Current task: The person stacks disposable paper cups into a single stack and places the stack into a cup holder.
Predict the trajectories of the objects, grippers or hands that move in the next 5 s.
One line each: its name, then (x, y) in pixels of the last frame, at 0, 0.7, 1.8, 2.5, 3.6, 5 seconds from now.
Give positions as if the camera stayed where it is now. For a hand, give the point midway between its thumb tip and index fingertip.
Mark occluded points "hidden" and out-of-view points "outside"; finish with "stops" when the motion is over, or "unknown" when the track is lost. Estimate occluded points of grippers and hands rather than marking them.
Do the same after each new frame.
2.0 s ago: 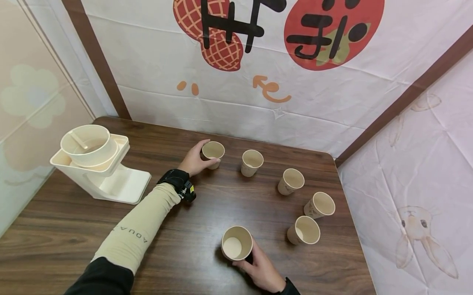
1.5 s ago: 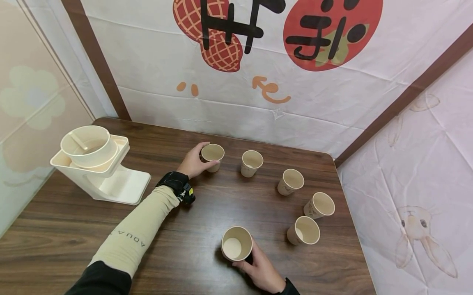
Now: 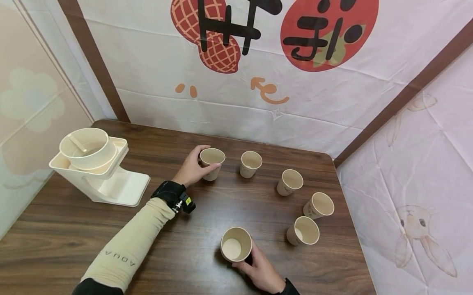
beige paper cup: (212, 162) (212, 176) (219, 194) (233, 222) (240, 236) (238, 241)
left hand: (205, 155) (205, 170) (214, 191) (228, 221) (234, 234) (233, 239)

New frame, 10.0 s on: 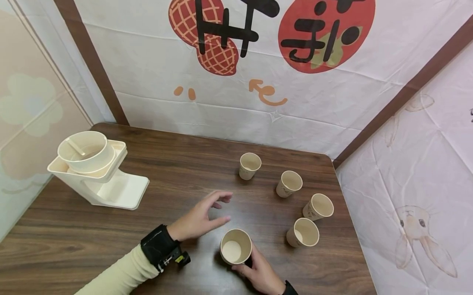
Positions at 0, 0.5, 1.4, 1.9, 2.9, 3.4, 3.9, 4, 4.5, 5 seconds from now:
left hand: (223, 206) (225, 180) (229, 162) (232, 155) (242, 158) (243, 161) (243, 159) (243, 159) (242, 163) (238, 165)

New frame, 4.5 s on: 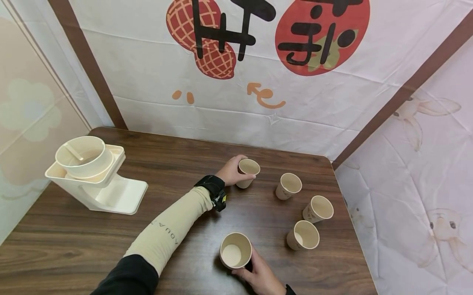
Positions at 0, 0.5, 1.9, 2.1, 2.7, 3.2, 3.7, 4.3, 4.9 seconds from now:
beige paper cup: (236, 252) (236, 252) (236, 252) (237, 252) (236, 253) (236, 255) (237, 260) stops
beige paper cup: (236, 250) (236, 250) (236, 250) (237, 250) (236, 251) (236, 254) (237, 260) hidden hidden
beige paper cup: (248, 172) (243, 173) (244, 188) (243, 190) (242, 202) (241, 219) (239, 234) (238, 240) (238, 246)
left hand: (241, 166) (237, 167) (238, 187) (238, 189) (237, 202) (237, 219) (235, 233) (234, 239) (234, 245)

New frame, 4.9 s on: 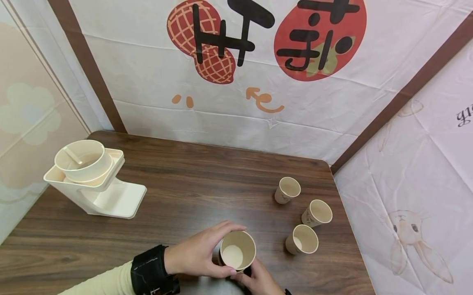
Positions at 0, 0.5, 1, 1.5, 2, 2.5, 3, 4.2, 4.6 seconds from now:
beige paper cup: (236, 265) (236, 265) (235, 264) (235, 260) (235, 258) (235, 258) (234, 258) (230, 252) (226, 243)
beige paper cup: (237, 250) (236, 250) (236, 251) (235, 253) (234, 254) (234, 255) (234, 255) (230, 249) (226, 240)
left hand: (233, 249) (232, 249) (231, 249) (230, 252) (229, 254) (228, 254) (228, 253) (219, 250) (216, 242)
right hand: (222, 260) (223, 259) (223, 260) (223, 257) (223, 256) (223, 256) (222, 257) (222, 254) (230, 252)

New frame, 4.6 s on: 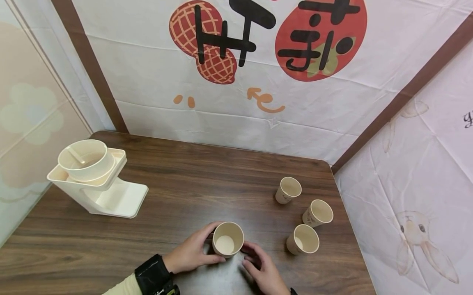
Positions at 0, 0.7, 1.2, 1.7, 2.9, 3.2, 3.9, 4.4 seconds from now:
beige paper cup: (228, 243) (229, 241) (229, 241) (229, 241) (230, 238) (231, 233) (223, 242) (222, 242)
beige paper cup: (228, 239) (229, 238) (229, 238) (229, 238) (231, 235) (231, 230) (223, 239) (223, 239)
left hand: (218, 241) (219, 240) (218, 239) (218, 240) (220, 237) (221, 232) (211, 240) (211, 240)
right hand: (232, 251) (277, 240) (316, 231) (316, 230) (299, 230) (297, 227) (290, 241) (290, 240)

